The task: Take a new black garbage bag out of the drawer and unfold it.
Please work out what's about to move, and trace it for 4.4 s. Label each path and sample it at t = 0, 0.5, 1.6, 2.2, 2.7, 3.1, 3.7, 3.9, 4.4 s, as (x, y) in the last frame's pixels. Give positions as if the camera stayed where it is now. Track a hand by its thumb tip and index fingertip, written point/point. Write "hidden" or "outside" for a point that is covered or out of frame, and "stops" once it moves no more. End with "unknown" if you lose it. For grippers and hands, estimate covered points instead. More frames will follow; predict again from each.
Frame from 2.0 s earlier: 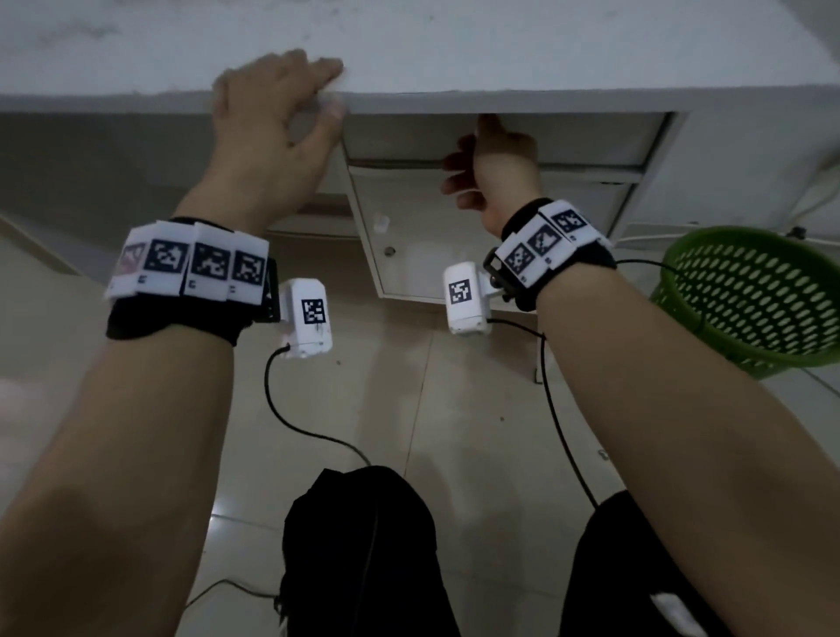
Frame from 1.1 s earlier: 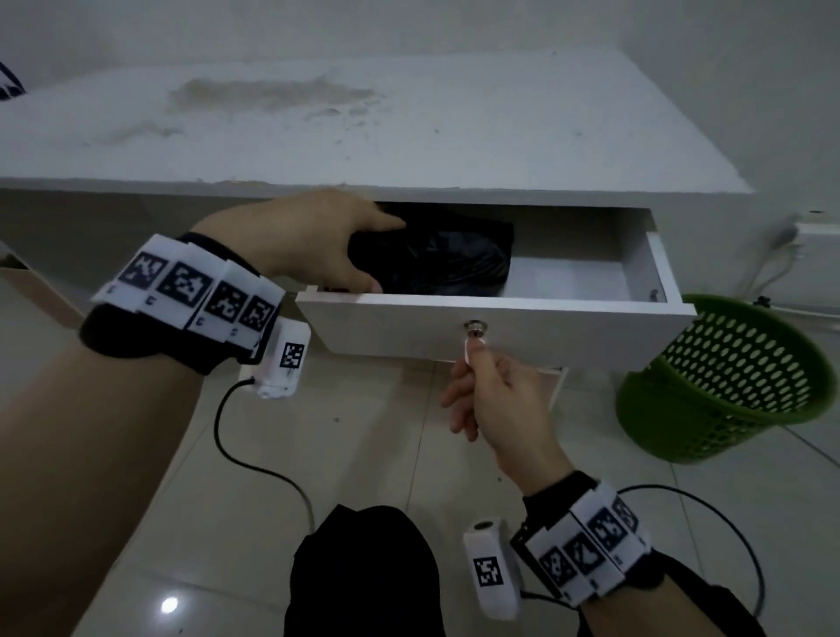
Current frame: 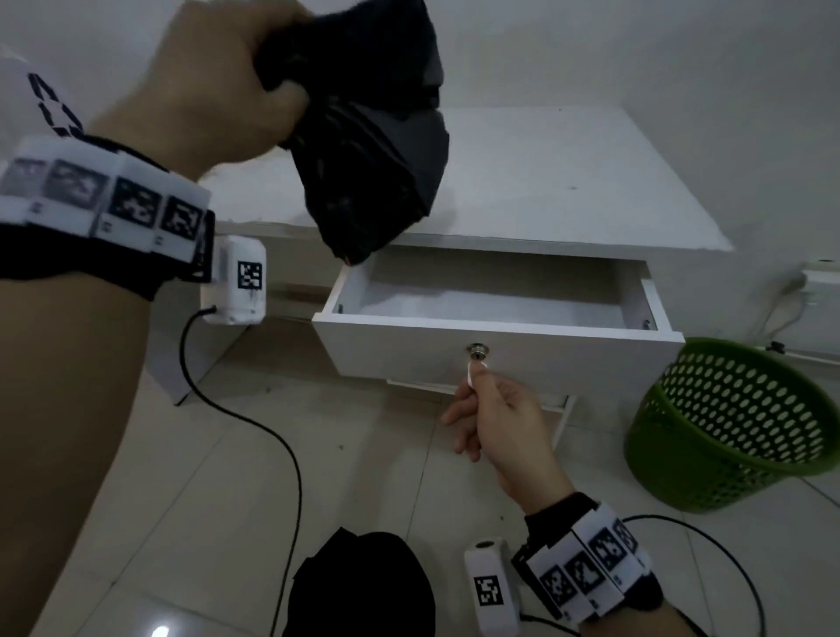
white desk drawer: (496, 339) (498, 280) hidden hidden hidden hidden hidden hidden hidden
black garbage bag: (367, 125) (410, 207) (660, 216) outside outside outside (761, 328) (776, 309) (782, 315)
left hand: (297, 82)/(316, 64) (377, 214)/(380, 228) (527, 253)/(607, 234) outside outside outside (718, 310)/(726, 302) (760, 284)/(762, 295) (769, 301)/(760, 297)
right hand: (475, 363)/(457, 398) (481, 277)/(463, 306) outside outside outside outside (828, 314)/(823, 310) (798, 333)/(778, 302) (792, 285)/(788, 288)

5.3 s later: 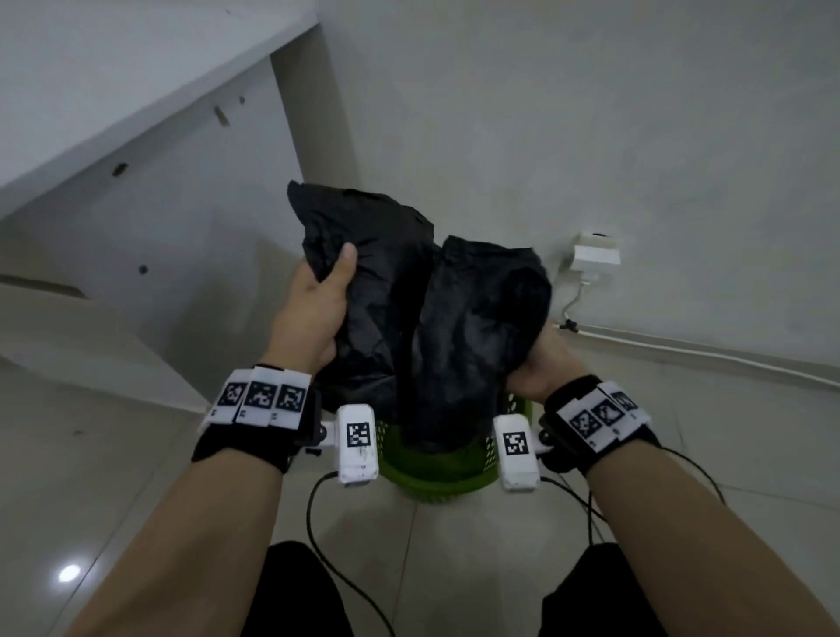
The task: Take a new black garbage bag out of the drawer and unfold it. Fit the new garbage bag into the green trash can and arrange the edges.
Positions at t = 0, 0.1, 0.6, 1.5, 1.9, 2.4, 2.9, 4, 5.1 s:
black garbage bag: (420, 315) (410, 326) (462, 286) (417, 320) (440, 349) (446, 362) (438, 351) (406, 425) (446, 422)
left hand: (354, 240)/(356, 240) (335, 246)/(335, 245) (502, 336)/(455, 263) (369, 256)/(381, 251) (331, 274)/(268, 284) (419, 301)/(411, 316) (361, 289)/(361, 288) (389, 333)/(382, 361) (371, 355)/(384, 355)
right hand: (490, 300)/(458, 312) (471, 311)/(453, 319) (479, 217)/(457, 234) (492, 301)/(497, 294) (613, 266)/(604, 279) (596, 318)/(590, 316) (562, 295)/(565, 291) (459, 357)/(478, 315) (520, 380)/(508, 381)

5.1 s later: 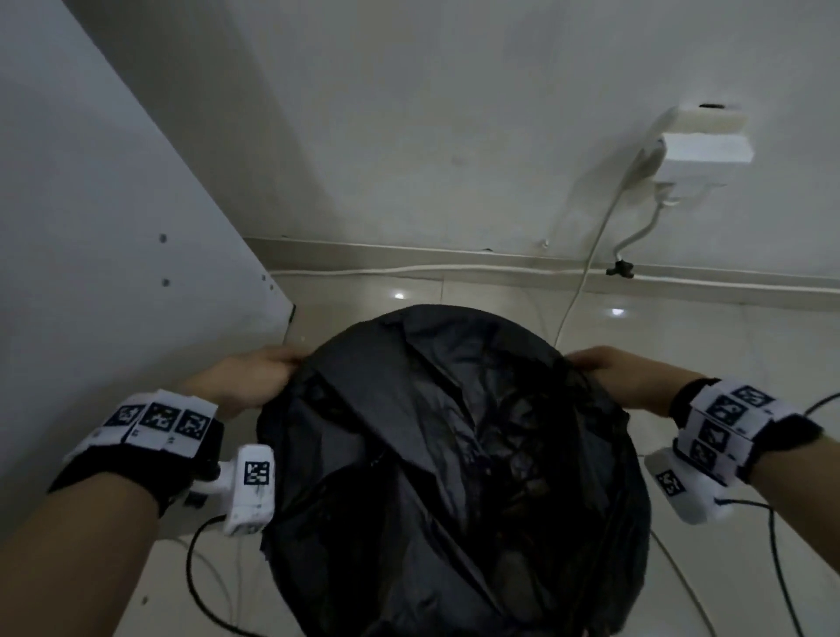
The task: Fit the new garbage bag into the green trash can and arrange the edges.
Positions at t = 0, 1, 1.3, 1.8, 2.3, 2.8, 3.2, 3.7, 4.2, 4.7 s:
black garbage bag: (453, 473) (446, 467) (440, 455) (446, 438) (472, 495) (526, 629) (548, 620) outside outside (474, 547)
green perforated trash can: (453, 486) (453, 486) (453, 486) (453, 486) (468, 528) outside outside outside outside outside
left hand: (315, 371)/(338, 366) (280, 608)/(292, 557) (283, 551)/(314, 508) (274, 498)/(282, 478) (358, 465)/(352, 404) (396, 540)/(409, 477) (395, 538)/(427, 485) (420, 562)/(464, 514) (438, 546)/(478, 490) (353, 489)/(362, 433)
right hand: (568, 381)/(548, 385) (642, 555)/(636, 544) (613, 574)/(591, 518) (605, 527)/(587, 512) (492, 465)/(474, 442) (479, 519)/(496, 521) (434, 574)/(447, 506) (503, 505)/(522, 475) (469, 580)/(487, 533) (482, 469)/(471, 480)

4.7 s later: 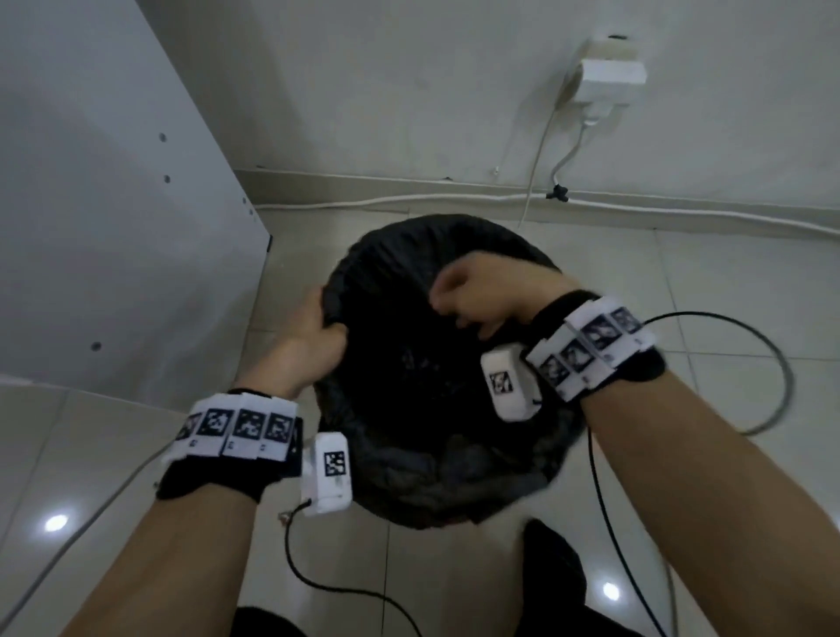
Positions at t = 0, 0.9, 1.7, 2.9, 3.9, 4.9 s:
black garbage bag: (440, 370) (382, 270) (395, 275) (425, 254) (432, 251) (440, 253)
green perforated trash can: (444, 377) (435, 261) stops
left hand: (346, 327)/(349, 297) (294, 361)/(297, 336) (318, 330)/(334, 322) (429, 352)/(423, 347) (443, 355)/(447, 354) (458, 356)/(460, 356)
right hand: (444, 306)/(436, 317) (478, 322)/(467, 308) (456, 371)/(453, 358) (514, 351)/(506, 351) (450, 367)/(442, 367) (461, 366)/(469, 369)

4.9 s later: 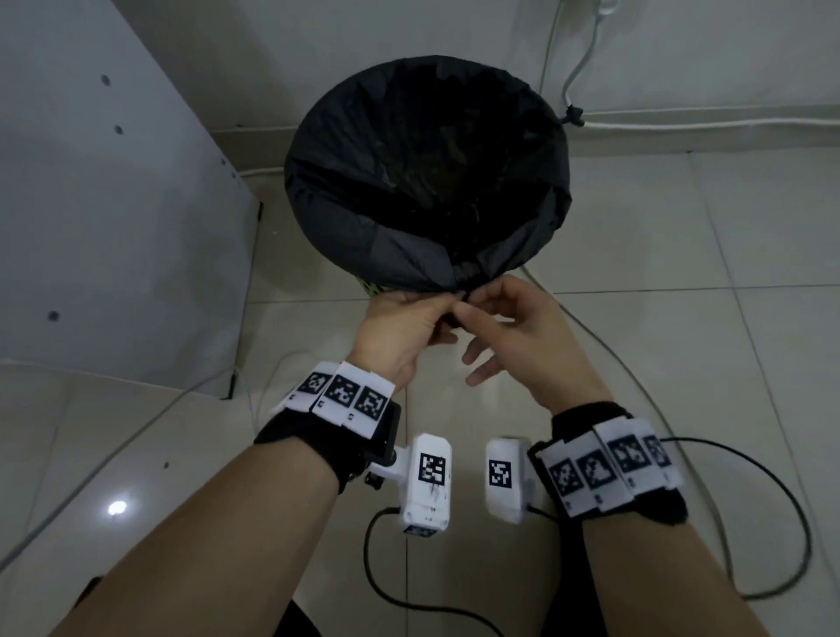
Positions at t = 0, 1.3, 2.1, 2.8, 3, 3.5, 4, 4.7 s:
left hand: (460, 300)/(463, 300) (460, 300)/(464, 299) (473, 294)/(457, 288) (466, 296)/(468, 292) (478, 302)/(481, 302) (474, 296)/(473, 289) (481, 306)/(486, 304) (470, 302)/(477, 301)
right hand: (463, 308)/(472, 311) (482, 299)/(466, 299) (475, 303)/(470, 305) (480, 309)/(484, 288) (494, 297)/(487, 311) (489, 308)/(482, 290) (487, 303)/(485, 314) (488, 307)/(484, 311)

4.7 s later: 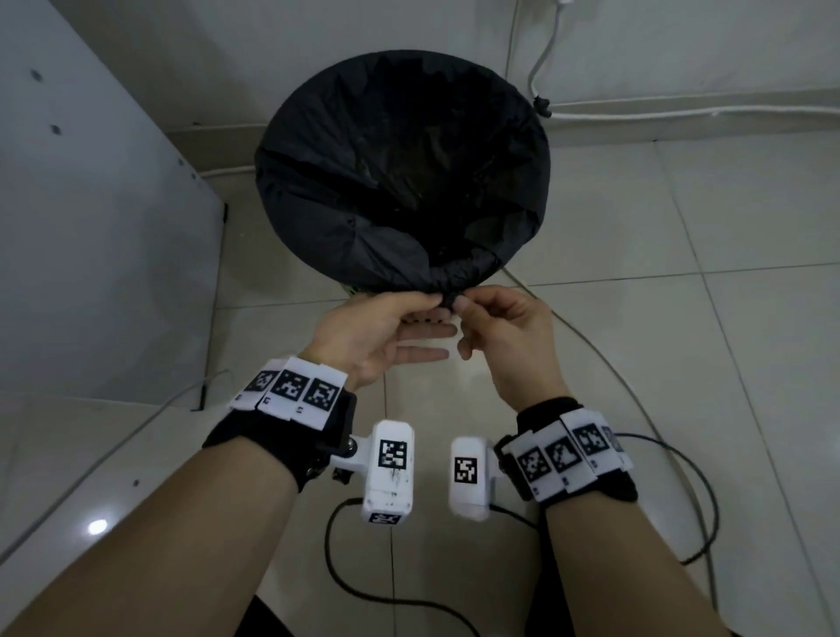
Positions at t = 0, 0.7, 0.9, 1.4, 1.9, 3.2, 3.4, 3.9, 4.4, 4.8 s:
black garbage bag: (403, 172) (403, 169) (404, 174) (419, 170) (417, 160) (387, 177) (376, 178) (371, 166) (380, 152) (385, 157)
green perforated trash can: (403, 194) (403, 194) (405, 196) (418, 193) (417, 187) (389, 208) (381, 210) (375, 199) (384, 187) (389, 191)
left hand: (441, 299)/(448, 297) (439, 264)/(452, 278) (443, 270)/(451, 280) (438, 269)/(446, 279) (408, 246)/(421, 263) (286, 224)/(298, 233) (260, 207)/(272, 220) (266, 218)/(278, 226) (306, 233)/(318, 230) (294, 222)/(302, 205)
right hand: (460, 303)/(456, 307) (459, 256)/(457, 269) (461, 263)/(469, 267) (457, 263)/(456, 265) (437, 248)/(425, 257) (450, 235)/(445, 241) (441, 242)/(433, 253) (426, 246)/(420, 258) (434, 234)/(427, 229) (448, 220)/(440, 231)

